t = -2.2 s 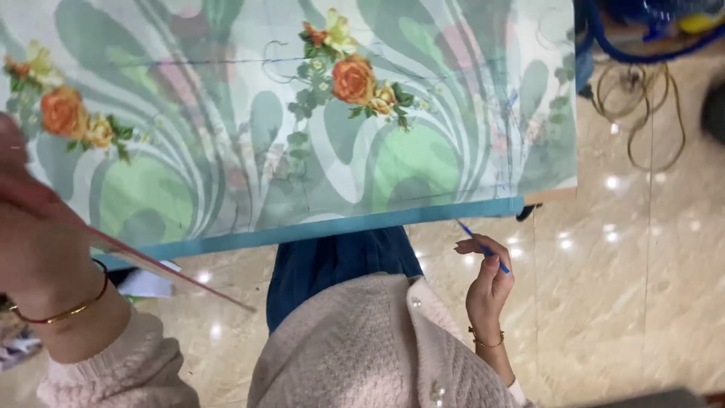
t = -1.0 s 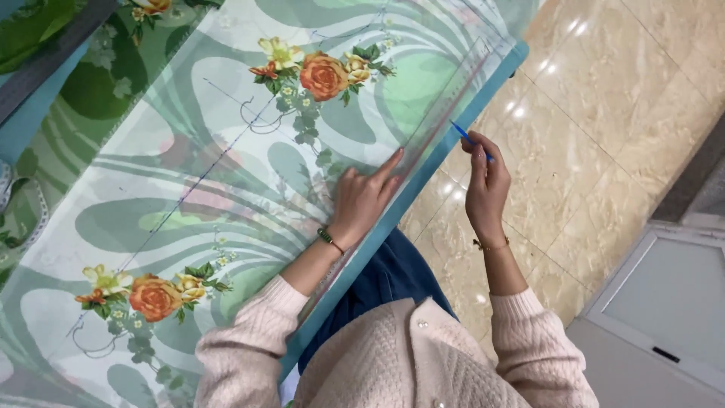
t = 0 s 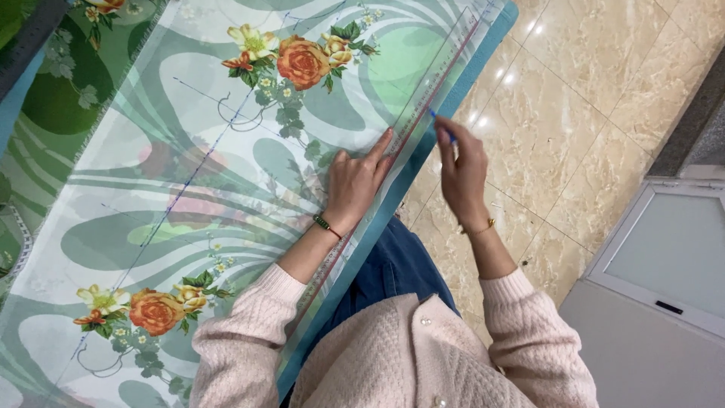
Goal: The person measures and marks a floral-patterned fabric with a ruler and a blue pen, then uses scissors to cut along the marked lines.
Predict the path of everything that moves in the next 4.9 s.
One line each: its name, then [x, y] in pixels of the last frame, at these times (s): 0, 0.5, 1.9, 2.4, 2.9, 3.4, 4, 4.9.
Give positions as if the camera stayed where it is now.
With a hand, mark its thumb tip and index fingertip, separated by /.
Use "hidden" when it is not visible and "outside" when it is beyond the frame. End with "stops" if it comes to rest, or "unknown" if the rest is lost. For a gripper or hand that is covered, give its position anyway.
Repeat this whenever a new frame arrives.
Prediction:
clear ruler with red edge: [383, 168] [382, 169] [123, 374] [395, 158] [400, 142] [399, 142] [402, 142] outside
blue pen: [443, 126] [455, 113] [468, 247] [504, 115] [490, 75] [485, 77] [464, 115] [532, 155]
left hand: [390, 161]/[391, 129] [390, 162]/[391, 129] [100, 372]/[20, 359] [391, 170]/[394, 137] [401, 145]/[405, 114] [404, 145]/[405, 116] [406, 144]/[405, 116] outside
right hand: [442, 133]/[434, 117] [461, 115]/[449, 102] [471, 242]/[449, 237] [522, 118]/[502, 111] [500, 80]/[486, 66] [492, 81]/[480, 67] [463, 119]/[451, 107] [523, 156]/[501, 152]

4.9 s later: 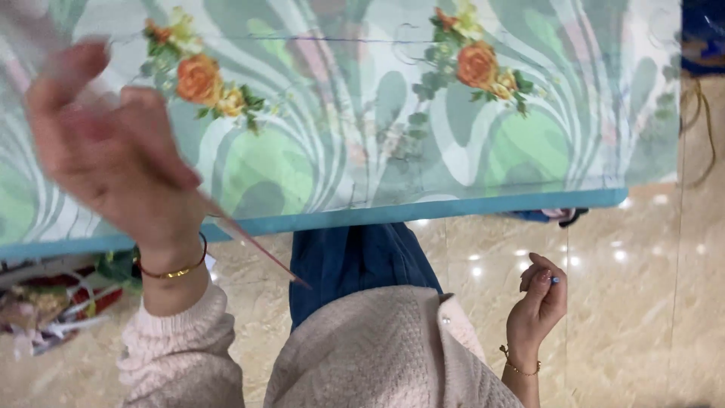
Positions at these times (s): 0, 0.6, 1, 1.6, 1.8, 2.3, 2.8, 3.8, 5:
clear ruler with red edge: [130, 147] [119, 373] [134, 287] [359, 183] [385, 193] [424, 218] [415, 213] stops
blue pen: [553, 280] [422, 274] [407, 288] [408, 245] [457, 249] [443, 280] [428, 274] [423, 265] [466, 196]
left hand: [85, 134]/[103, 59] outside/[40, 383] [128, 301]/[176, 294] [362, 194]/[369, 192] [353, 172]/[369, 170] [408, 162]/[390, 107] [408, 150]/[400, 97] [406, 144]/[399, 102] [408, 148]/[399, 110]
right hand: [548, 273]/[533, 258] [415, 281]/[406, 263] [386, 291]/[379, 278] [385, 252]/[396, 215] [417, 245]/[424, 219] [423, 275]/[444, 245] [409, 266]/[432, 238] [405, 260]/[428, 235] [497, 201]/[469, 180]

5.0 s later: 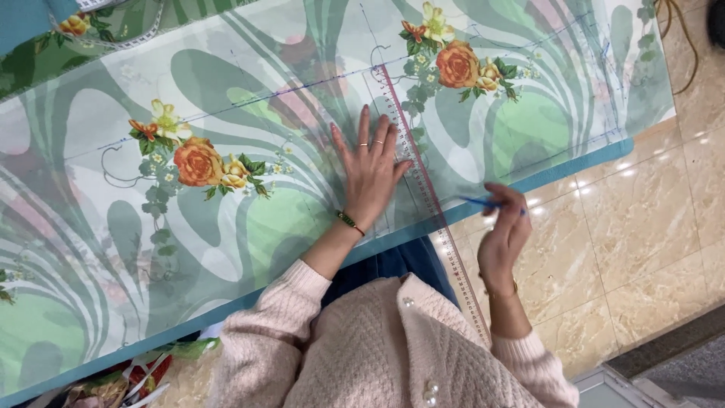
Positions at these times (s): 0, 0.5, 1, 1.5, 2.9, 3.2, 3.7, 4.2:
clear ruler with red edge: [436, 224] [433, 218] [431, 218] [434, 217] [361, 169] stops
blue pen: [487, 203] [443, 149] [440, 145] [493, 179] [521, 109] [529, 105] [528, 104] [487, 108]
left hand: [413, 164]/[395, 131] [408, 170]/[407, 167] [411, 170]/[409, 166] [418, 175]/[408, 162] [332, 198]/[311, 181] [324, 200]/[299, 186] [325, 199]/[299, 186] [364, 199]/[341, 175]
right hand: [520, 203]/[484, 185] [446, 146]/[441, 147] [442, 141]/[436, 143] [488, 163]/[476, 157] [492, 129]/[495, 97] [496, 126]/[503, 95] [497, 126]/[504, 96] [511, 92]/[479, 99]

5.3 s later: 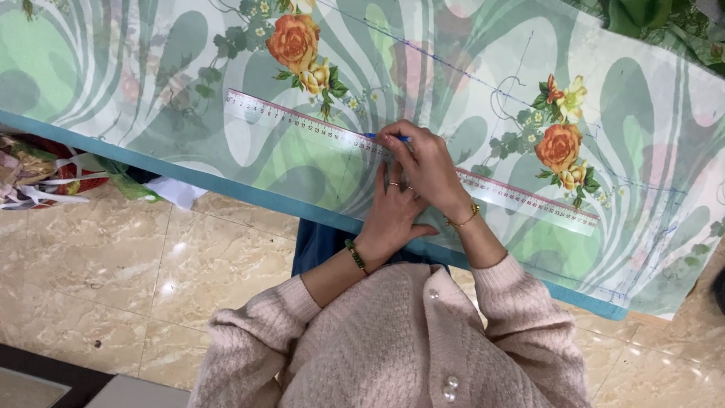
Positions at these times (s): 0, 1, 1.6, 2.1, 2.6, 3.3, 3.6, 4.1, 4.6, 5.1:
clear ruler with red edge: [410, 161] [411, 160] [404, 158] [410, 157] [404, 163] [406, 162] [414, 162] [412, 160] [431, 165] [443, 215]
blue pen: [386, 137] [533, 186] [593, 199] [566, 183] [367, 129] [548, 192] [600, 228] [580, 209] [632, 223] [578, 272]
left hand: [440, 233]/[438, 179] [471, 230]/[481, 186] [471, 229]/[483, 182] [444, 215]/[442, 171] [398, 198]/[383, 153] [402, 196]/[392, 150] [426, 185]/[423, 161] [490, 228]/[507, 196] [452, 191]/[451, 166] [475, 245]/[472, 233]
right hand: [381, 138]/[375, 138] [535, 184]/[525, 184] [598, 191]/[584, 199] [558, 175]/[553, 181] [369, 129]/[357, 127] [549, 194]/[536, 187] [594, 217]/[574, 219] [612, 207]/[583, 204] [632, 216]/[612, 209] [481, 247]/[503, 245]

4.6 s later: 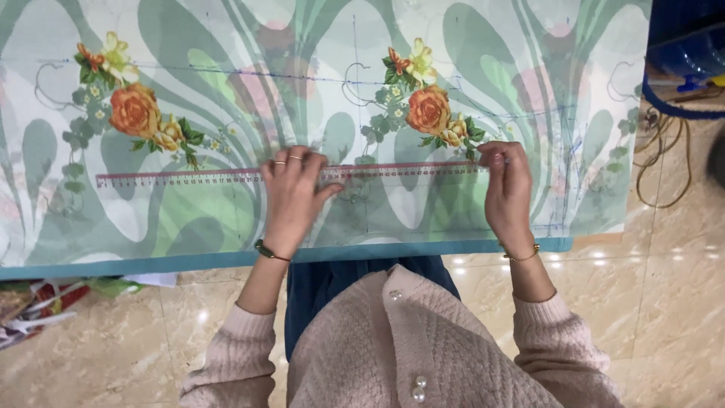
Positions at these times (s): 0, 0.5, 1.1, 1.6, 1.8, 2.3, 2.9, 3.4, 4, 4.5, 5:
clear ruler with red edge: [298, 176] [327, 218] [419, 227] [424, 226] [425, 224] [429, 223] [429, 224] [426, 216] [299, 162] [205, 176] [175, 98]
blue pen: [503, 159] [470, 225] [430, 303] [475, 242] [465, 184] [459, 194] [471, 178] [435, 295] [386, 241] [388, 252] [305, 274]
left hand: [339, 190]/[324, 168] [371, 234]/[362, 224] [432, 227]/[430, 165] [435, 232]/[431, 165] [433, 231]/[431, 165] [435, 233]/[430, 167] [433, 232]/[430, 166] [428, 230]/[429, 165] [341, 202]/[357, 193] [209, 188]/[227, 190] [163, 138]/[184, 139]
right hand: [500, 152]/[481, 153] [375, 235]/[394, 226] [418, 283]/[415, 288] [517, 250]/[492, 222] [482, 195]/[470, 181] [464, 195]/[454, 186] [457, 167]/[454, 171] [406, 282]/[442, 264] [364, 249]/[371, 221] [358, 254]/[358, 226] [289, 259]/[293, 241]

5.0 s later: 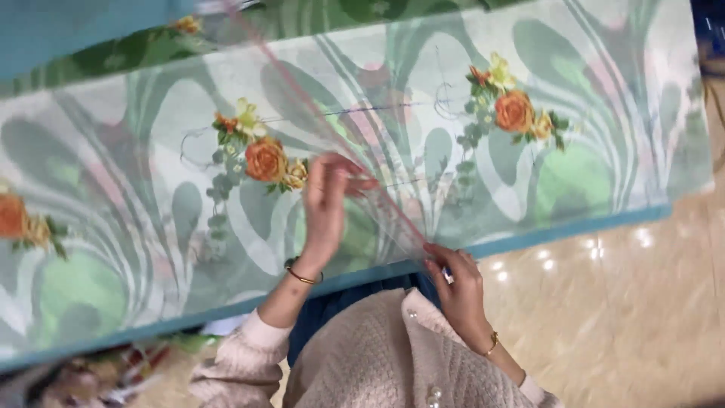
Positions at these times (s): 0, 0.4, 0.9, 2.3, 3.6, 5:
clear ruler with red edge: [328, 136] [406, 152] [413, 171] [411, 176] [435, 160] [438, 156]
blue pen: [446, 273] [454, 307] [481, 282] [477, 325] [545, 198] [538, 166]
left hand: [341, 167]/[348, 167] [417, 203]/[400, 189] [428, 213]/[418, 165] [424, 218]/[415, 167] [421, 162]/[444, 149] [420, 159]/[439, 142]
right hand: [428, 262]/[427, 246] [442, 288]/[442, 282] [498, 271]/[489, 251] [430, 292]/[446, 279] [553, 205]/[550, 195] [538, 166]/[537, 157]

